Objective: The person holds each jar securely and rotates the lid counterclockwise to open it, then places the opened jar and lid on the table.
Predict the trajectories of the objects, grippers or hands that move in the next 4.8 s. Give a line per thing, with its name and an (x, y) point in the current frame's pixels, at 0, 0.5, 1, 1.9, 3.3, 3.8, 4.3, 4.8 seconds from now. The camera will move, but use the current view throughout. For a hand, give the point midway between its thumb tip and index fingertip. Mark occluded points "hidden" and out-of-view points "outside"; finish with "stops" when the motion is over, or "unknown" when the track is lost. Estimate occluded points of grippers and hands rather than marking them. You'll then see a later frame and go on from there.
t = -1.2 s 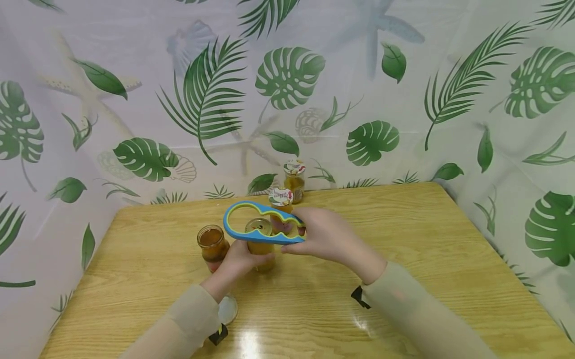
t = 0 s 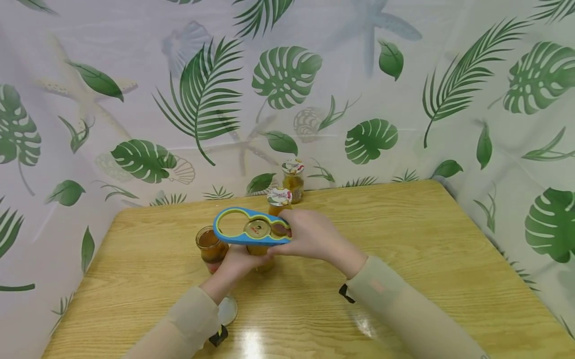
gold lid with white underside: (257, 229) (257, 229) (256, 228) (258, 230) (259, 224) (261, 223) (263, 221) (266, 220)
right hand: (285, 237) (284, 234) (285, 235) (289, 237) (286, 230) (288, 229) stops

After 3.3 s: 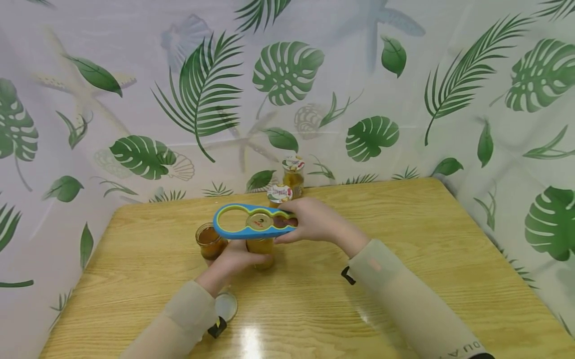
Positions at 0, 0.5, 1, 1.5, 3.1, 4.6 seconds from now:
blue and green jar opener: (260, 222) (262, 220) (263, 219) (266, 218) (280, 265) (270, 296)
gold lid with white underside: (260, 221) (262, 220) (263, 218) (266, 218) (281, 262) (262, 293)
right hand: (287, 228) (288, 226) (288, 223) (290, 223) (311, 263) (286, 296)

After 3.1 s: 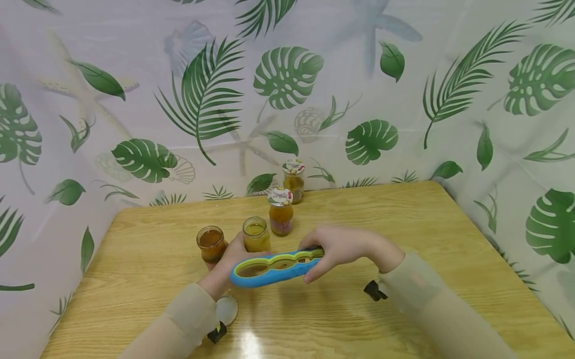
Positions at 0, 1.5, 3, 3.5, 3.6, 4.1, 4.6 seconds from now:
blue and green jar opener: (280, 267) (270, 299) (269, 306) stops
gold lid with white underside: (281, 264) (262, 296) stops
right hand: (312, 265) (287, 299) (294, 314) (296, 316) (296, 317) stops

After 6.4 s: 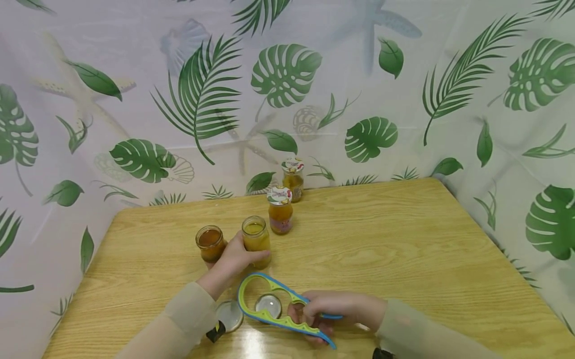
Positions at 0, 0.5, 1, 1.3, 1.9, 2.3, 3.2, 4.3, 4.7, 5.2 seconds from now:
blue and green jar opener: (283, 306) (305, 296) (326, 262) (326, 251) (336, 245) (342, 246) (348, 246) (353, 247) stops
white patterned jar lid: (279, 196) (279, 196) (279, 196) (279, 196) (279, 196) (279, 196) (279, 196) (279, 196) (287, 197) (290, 205)
left hand: (274, 238) (274, 237) (273, 238) (273, 238) (271, 231) (272, 223) (282, 193) (298, 206) stops
right hand: (312, 312) (323, 292) (336, 272) (339, 264) (350, 253) (356, 254) (363, 253) (366, 255) stops

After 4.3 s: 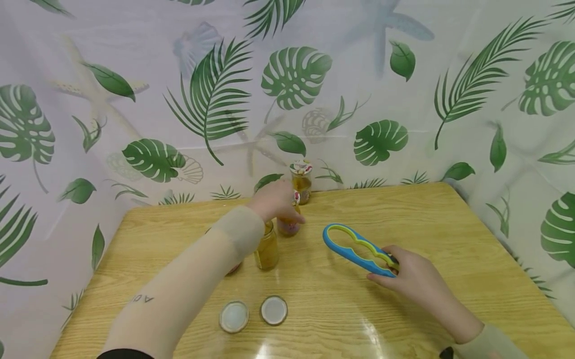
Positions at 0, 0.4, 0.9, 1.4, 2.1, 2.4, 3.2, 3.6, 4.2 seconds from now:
orange jar with purple label: (288, 224) (288, 223) (292, 228) (302, 238) (309, 247) (309, 249) (312, 243) (311, 241) hidden
white patterned jar lid: (295, 198) (295, 199) (298, 207) (307, 217) (315, 227) (315, 228) (312, 225) (310, 225) hidden
left hand: (306, 208) (305, 209) (304, 211) (313, 220) (321, 228) (322, 224) (319, 220) (317, 222) unknown

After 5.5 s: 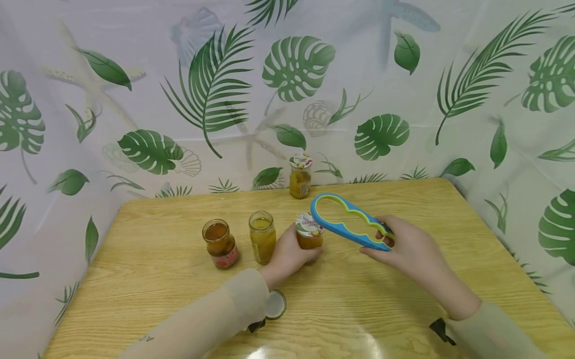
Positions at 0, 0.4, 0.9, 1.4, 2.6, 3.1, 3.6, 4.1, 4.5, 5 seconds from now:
blue and green jar opener: (353, 222) (338, 223) (333, 228) (334, 234) (334, 233) (334, 231) (336, 229) stops
right hand: (369, 234) (356, 231) (351, 235) (350, 239) (348, 236) (349, 234) (351, 230) stops

